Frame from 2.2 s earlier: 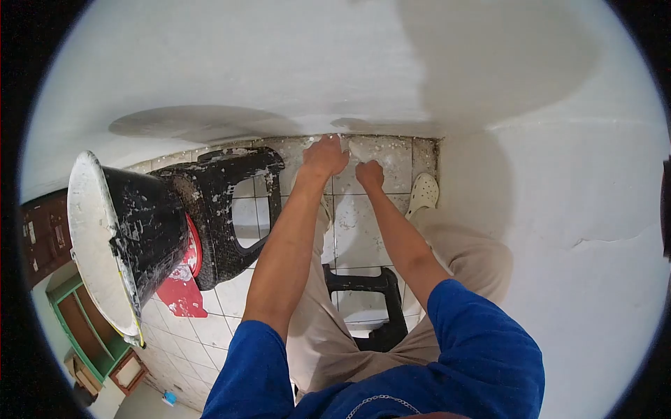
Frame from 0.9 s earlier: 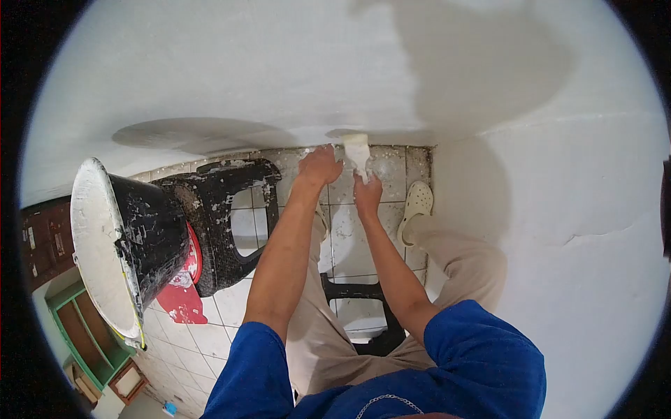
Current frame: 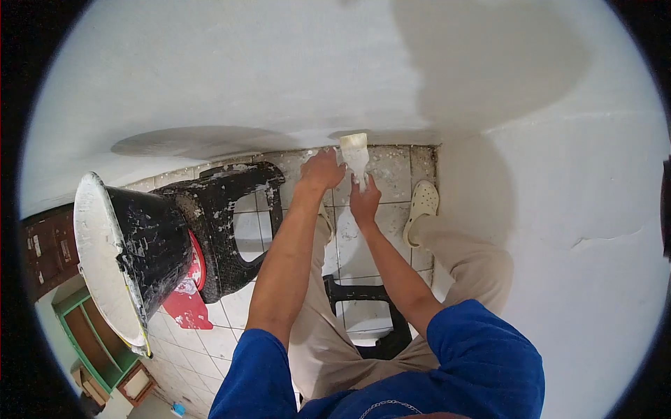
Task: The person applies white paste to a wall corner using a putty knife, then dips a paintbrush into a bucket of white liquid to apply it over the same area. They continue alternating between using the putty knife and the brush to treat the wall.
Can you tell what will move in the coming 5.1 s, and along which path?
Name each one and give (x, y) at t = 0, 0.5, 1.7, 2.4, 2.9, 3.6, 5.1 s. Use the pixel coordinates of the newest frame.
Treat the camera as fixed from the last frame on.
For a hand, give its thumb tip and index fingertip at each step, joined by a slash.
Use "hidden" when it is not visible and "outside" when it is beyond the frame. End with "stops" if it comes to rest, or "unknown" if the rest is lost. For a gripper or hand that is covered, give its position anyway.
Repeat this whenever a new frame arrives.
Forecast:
paintbrush with paint-covered handle: (356, 155) (350, 149) (403, 153) (415, 153) (430, 153) (471, 143) (445, 301)
left hand: (343, 166)/(331, 153) (343, 169)/(331, 156) (370, 168)/(357, 154) (385, 166)/(371, 151) (419, 171)/(403, 153) (425, 172)/(413, 154) (215, 371)/(223, 366)
right hand: (355, 177)/(358, 173) (348, 169)/(354, 163) (402, 167)/(404, 168) (412, 166)/(413, 168) (429, 162)/(432, 168) (468, 158)/(464, 160) (450, 325)/(443, 307)

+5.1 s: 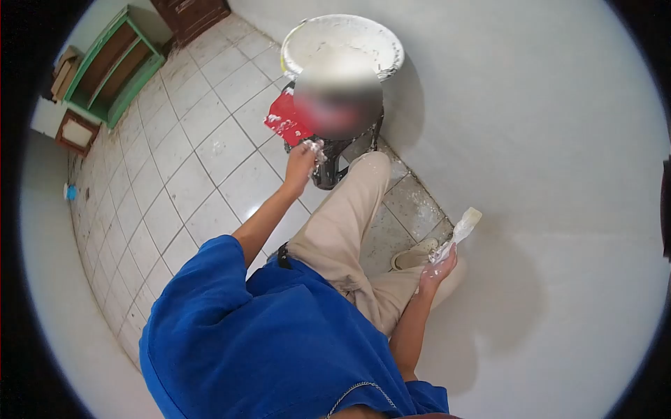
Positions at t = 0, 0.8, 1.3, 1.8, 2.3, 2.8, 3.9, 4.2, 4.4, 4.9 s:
paintbrush with paint-covered handle: (461, 230) (412, 166) (386, 61) (352, 67) (324, 95) (283, 101) (457, 188) (444, 179) (439, 177) (435, 169)
black paint bucket with yellow handle: (341, 68) (343, 65) (342, 65) (345, 63) (320, 85) (274, 87) (267, 90) stops
heavily paint-splattered black plastic stool: (341, 152) (346, 154) (347, 155) (341, 154) (312, 163) (289, 147) (263, 140) stops
red paint-stained plastic tray: (291, 118) (294, 119) (293, 120) (293, 115) (275, 136) (240, 148) stops
black plastic stool: (307, 264) (307, 264) (307, 264) (307, 264) (307, 264) (307, 264) (356, 243) (362, 239) (361, 238) (362, 228)
left hand: (319, 144)/(323, 150) (326, 133)/(319, 134) (328, 130)/(318, 130) (321, 127)/(307, 127) (300, 141)/(286, 142) (266, 150)/(264, 149) (387, 234)/(381, 227) (397, 229)/(392, 223) (388, 241)/(383, 237) (375, 227)/(372, 231)
right hand: (454, 247)/(451, 243) (405, 188)/(405, 185) (381, 81)/(388, 74) (359, 86)/(363, 77) (334, 111)/(336, 102) (293, 114)/(293, 107) (454, 195)/(450, 195) (441, 188)/(437, 190) (437, 187)/(433, 189) (434, 177)/(431, 179)

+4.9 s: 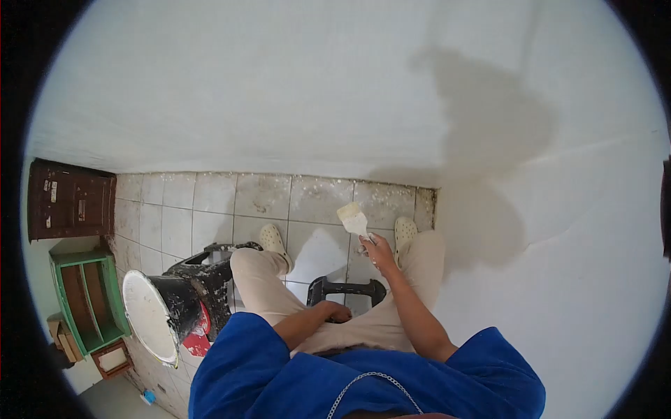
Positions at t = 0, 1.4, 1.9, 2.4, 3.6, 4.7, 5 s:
paintbrush with paint-covered handle: (355, 222) (197, 275) (143, 328) (167, 327) (147, 317) stops
black plastic stool: (347, 295) (265, 346) stops
left hand: (347, 326)/(350, 321) (172, 334)/(168, 331) (150, 348)/(148, 347) (149, 350)/(147, 348) (153, 348)/(153, 346) (153, 349)/(157, 350) (153, 349)/(157, 351)
right hand: (360, 238)/(359, 239) (214, 297)/(218, 291) (141, 325)/(140, 316) (158, 319)/(159, 317) (161, 324)/(160, 317) (160, 323)/(156, 315) (155, 326)/(155, 318)

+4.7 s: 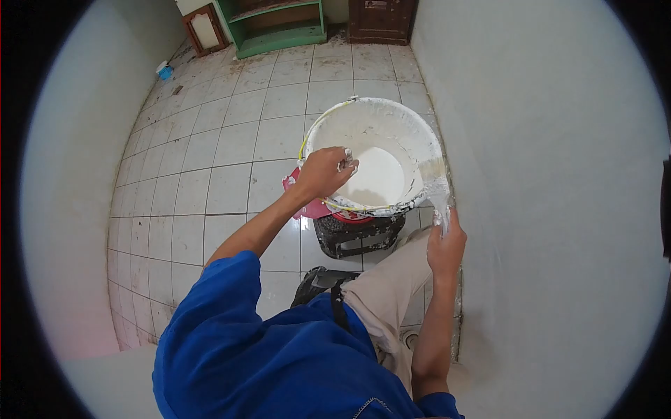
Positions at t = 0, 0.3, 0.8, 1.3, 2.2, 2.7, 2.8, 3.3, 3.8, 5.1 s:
paintbrush with paint-covered handle: (436, 189) (438, 184) (436, 183) (437, 184) (432, 185) (428, 184) (432, 181) (444, 184) (509, 298) (455, 327)
right hand: (440, 218)/(444, 210) (439, 213)/(442, 209) (439, 208)/(441, 210) (439, 212)/(443, 210) (435, 210)/(440, 206) (433, 208)/(437, 205) (434, 207)/(437, 205) (446, 209)/(442, 216) (505, 318)/(490, 315) (449, 328)/(443, 325)

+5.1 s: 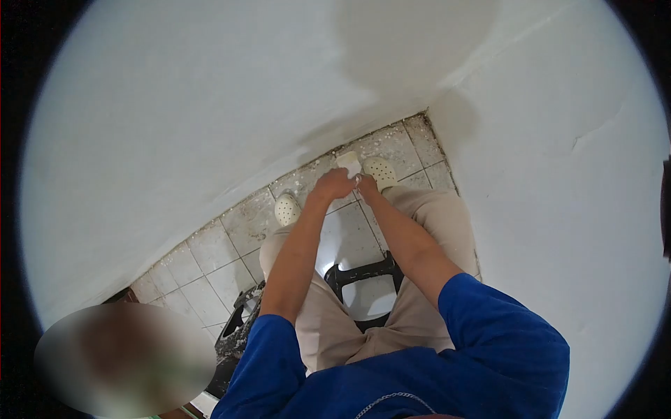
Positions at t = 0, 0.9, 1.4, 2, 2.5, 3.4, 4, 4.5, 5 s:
paintbrush with paint-covered handle: (351, 166) (345, 154) (348, 155) (351, 161) (344, 152) (348, 151) (340, 146) (350, 161) (351, 155)
left hand: (358, 179)/(344, 177) (361, 164)/(349, 158) (365, 175)/(354, 165) (363, 173)/(352, 167) (364, 174)/(354, 164) (360, 178)/(345, 169) (350, 177)/(342, 165) (334, 182)/(329, 174) (347, 181)/(342, 168)
right hand: (355, 176)/(353, 184) (345, 171)/(347, 171) (352, 167)/(353, 169) (350, 177)/(352, 179) (345, 170)/(348, 169) (350, 165)/(353, 167) (346, 160)/(342, 161) (356, 171)/(357, 174) (352, 169)/(357, 167)

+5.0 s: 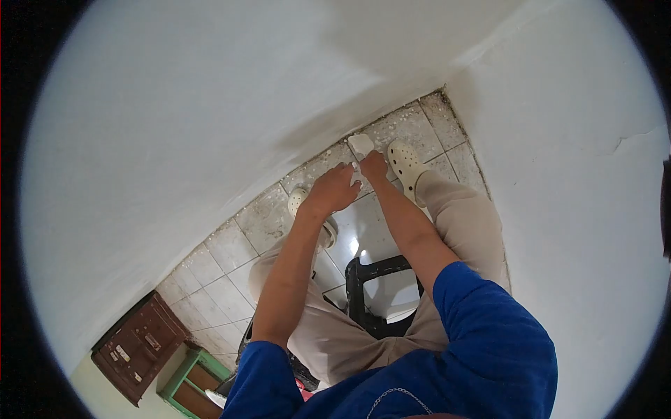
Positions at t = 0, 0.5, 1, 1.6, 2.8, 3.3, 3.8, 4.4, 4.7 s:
paintbrush with paint-covered handle: (363, 146) (356, 141) (349, 138) (356, 158) (352, 137) (362, 156) (353, 148) (346, 136) (349, 152)
left hand: (358, 184)/(351, 169) (360, 181)/(351, 169) (347, 180)/(339, 176) (338, 181)/(328, 172) (345, 178)/(336, 169) (335, 182)/(326, 172) (343, 181)/(331, 175) (344, 179)/(334, 172) (334, 184)/(324, 177)
right hand: (365, 161)/(370, 157) (359, 154)/(367, 148) (353, 159)/(362, 153) (365, 173)/(372, 167) (355, 150)/(361, 149) (369, 169)/(376, 164) (356, 158)/(364, 156) (350, 149)/(357, 156) (357, 162)/(363, 174)

